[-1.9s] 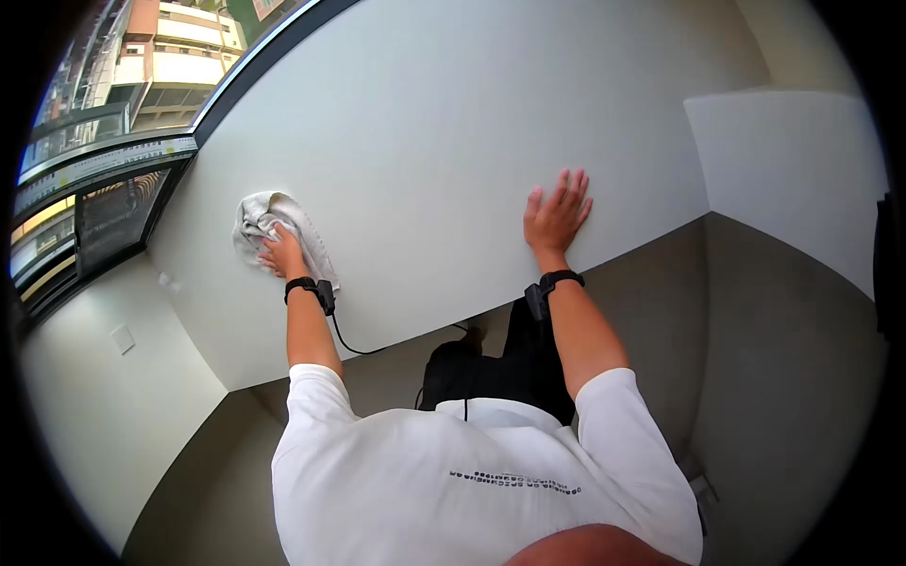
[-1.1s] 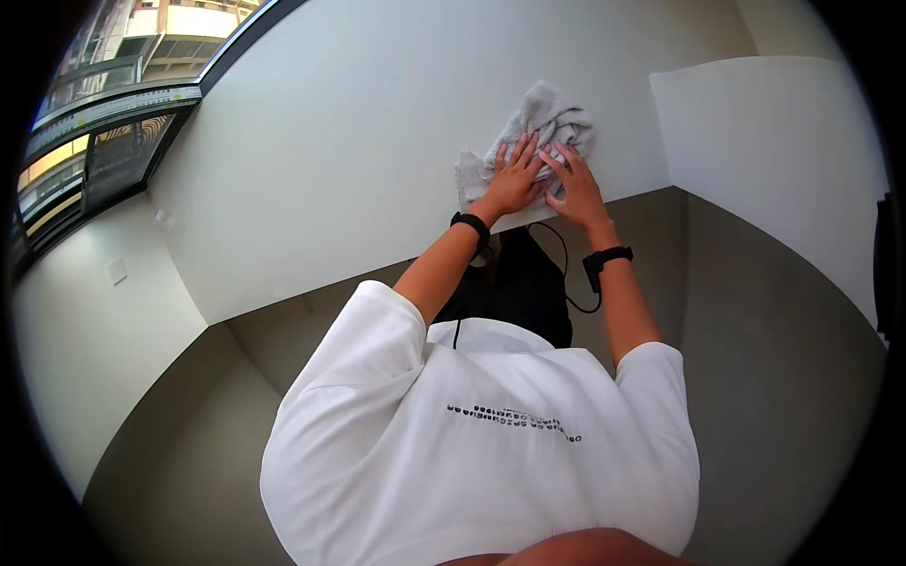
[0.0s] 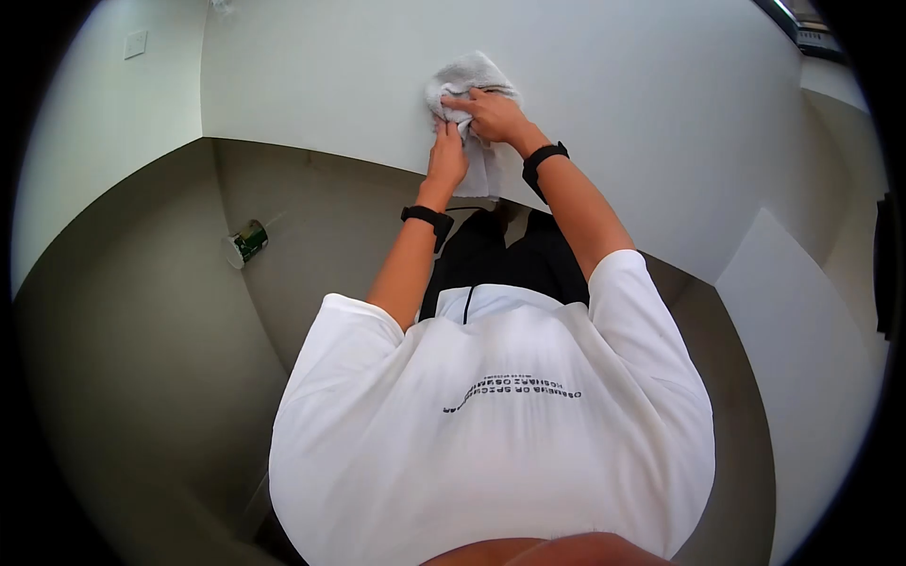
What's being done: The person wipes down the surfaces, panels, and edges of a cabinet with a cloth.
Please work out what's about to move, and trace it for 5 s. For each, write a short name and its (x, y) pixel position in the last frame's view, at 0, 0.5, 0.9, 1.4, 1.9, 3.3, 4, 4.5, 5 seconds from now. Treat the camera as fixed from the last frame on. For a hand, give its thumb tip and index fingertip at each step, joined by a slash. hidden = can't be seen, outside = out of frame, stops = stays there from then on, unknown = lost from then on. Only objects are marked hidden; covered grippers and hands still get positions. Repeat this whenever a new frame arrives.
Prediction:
white cloth towel: (471, 106) (562, 101) (602, 115) (572, 90) (576, 103) (561, 93) (447, 50) (343, 134) (269, 268)
left hand: (456, 149)/(454, 126) (548, 127)/(567, 106) (586, 149)/(603, 131) (559, 120)/(562, 100) (595, 174)/(589, 145) (546, 91)/(575, 106) (433, 61)/(434, 74) (343, 139)/(335, 143) (267, 291)/(286, 287)
right hand: (479, 118)/(444, 102) (571, 122)/(590, 81) (600, 156)/(603, 106) (561, 122)/(558, 71) (590, 135)/(569, 117) (567, 129)/(565, 96) (452, 76)/(453, 58) (373, 142)/(355, 135) (277, 247)/(250, 258)

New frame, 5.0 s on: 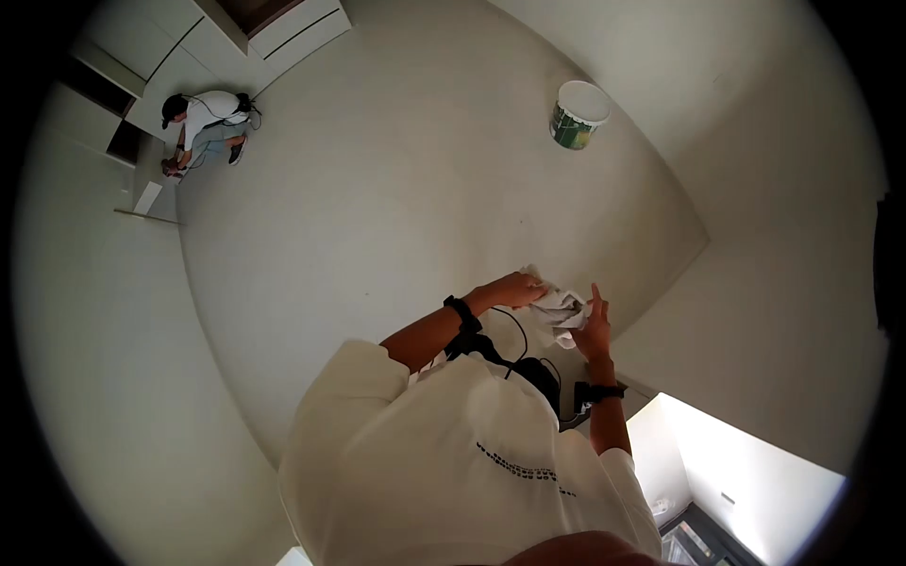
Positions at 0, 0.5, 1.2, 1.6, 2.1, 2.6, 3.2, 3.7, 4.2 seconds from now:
white cloth towel: (558, 304) (581, 159) (522, 10) outside outside outside outside outside outside
left hand: (546, 289)/(528, 300) (556, 112)/(560, 123) outside outside outside outside outside outside outside
right hand: (562, 323)/(583, 287) (611, 183)/(612, 172) (545, 37)/(543, 36) outside/(546, 0) outside outside outside outside outside

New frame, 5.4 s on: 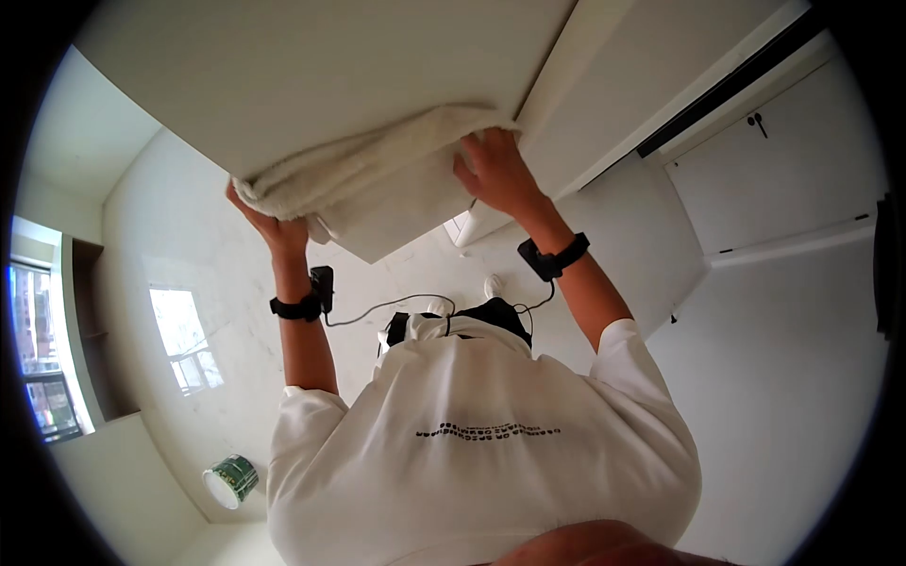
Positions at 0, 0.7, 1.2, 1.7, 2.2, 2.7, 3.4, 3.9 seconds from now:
white cloth towel: (371, 160) (364, 147) (369, 80) (380, 150) (359, 136) (395, 187) (413, 198) (416, 177)
white cabinet door: (347, 92) (338, 77) (355, 114) (355, 114) (355, 114) (355, 114) (338, 125) (315, 109)
left hand: (286, 178)/(241, 163) (282, 159)/(269, 146) (208, 104)/(193, 93) (285, 169)/(242, 153) (240, 159)/(135, 196) (295, 188)/(275, 170) (323, 216)/(313, 206) (277, 217)/(252, 214)
right hand: (462, 156)/(457, 137) (444, 147)/(445, 133) (500, 97)/(510, 84) (497, 134)/(504, 128) (507, 130)/(514, 112) (512, 160)/(514, 158) (516, 167)/(518, 166) (530, 132)/(530, 126)

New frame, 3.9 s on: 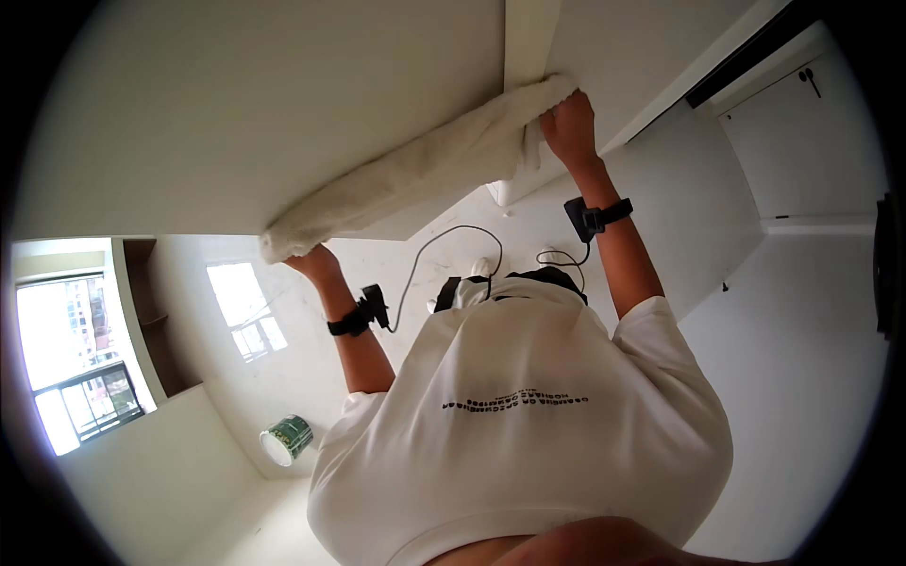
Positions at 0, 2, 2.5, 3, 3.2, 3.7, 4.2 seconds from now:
white cloth towel: (422, 167) hidden hidden (614, 101) (595, 125) stops
white cabinet door: (311, 113) (419, 134) stops

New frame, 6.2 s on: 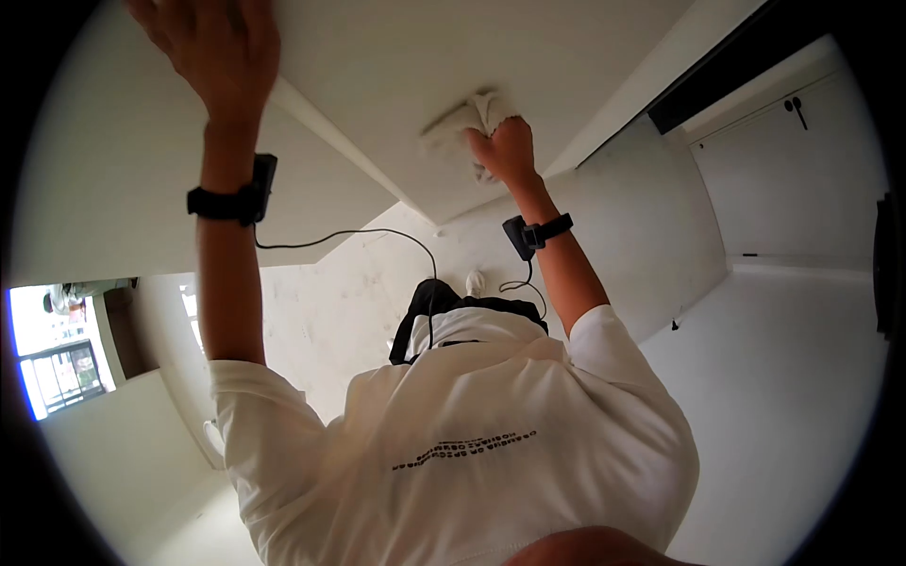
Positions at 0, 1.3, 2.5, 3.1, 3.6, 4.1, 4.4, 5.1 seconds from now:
white cloth towel: (467, 127) (415, 134) (588, 49) (601, 58) (611, 44) (617, 47) (589, 92) (554, 50)
left hand: outside (424, 189)/(412, 158) (217, 93)/(209, 104) (219, 79)/(214, 102) (216, 85)/(210, 105) (218, 83)/(206, 113) (209, 93)/(205, 106) (319, 147)/(307, 139)
right hand: (475, 133)/(484, 135) (427, 123)/(433, 107) (583, 56)/(590, 34) (586, 59)/(603, 42) (603, 46)/(619, 30) (598, 50)/(624, 27) (560, 81)/(585, 62) (534, 56)/(547, 33)

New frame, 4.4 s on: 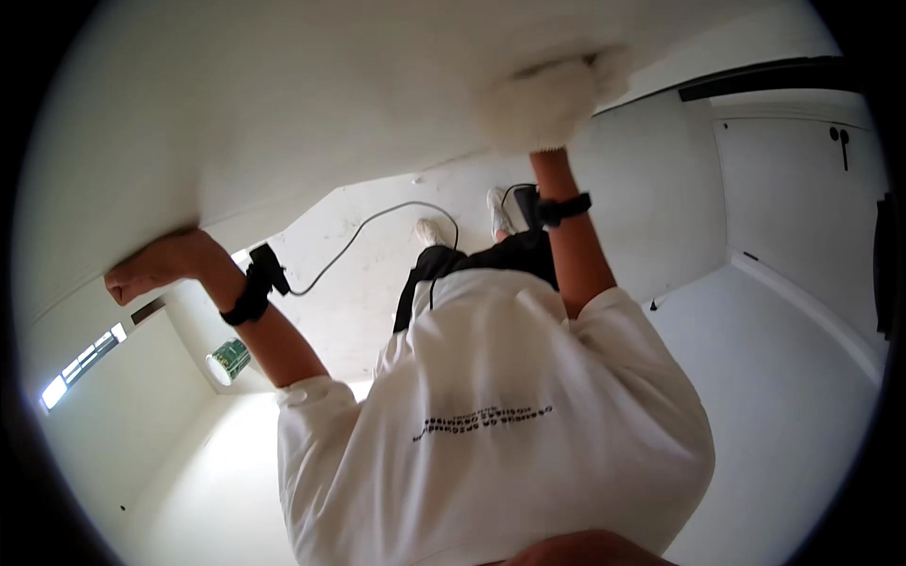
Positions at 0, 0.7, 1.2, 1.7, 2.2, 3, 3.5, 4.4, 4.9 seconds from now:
white cloth towel: (549, 99) (488, 53) (291, 188) (196, 221) (229, 175) (261, 276) (240, 242) (174, 257) (248, 214)
white cabinet door: (106, 304) (106, 304) (106, 304) (106, 304) (106, 304) (106, 304) (106, 304) (130, 254) (163, 248)
left hand: (107, 275)/(113, 257) (234, 191)/(219, 192) (279, 242)/(263, 217) (226, 235)/(169, 223) (290, 208)/(253, 194) (249, 301)/(248, 286) (143, 302)/(150, 283) (126, 253)/(133, 225) (129, 245)/(140, 219)
right hand: (511, 81)/(549, 57) (459, 61)/(481, 26) (288, 214)/(274, 199) (225, 231)/(192, 216) (213, 211)/(204, 194) (257, 240)/(264, 260) (230, 236)/(232, 225) (182, 266)/(167, 267) (241, 215)/(253, 200)

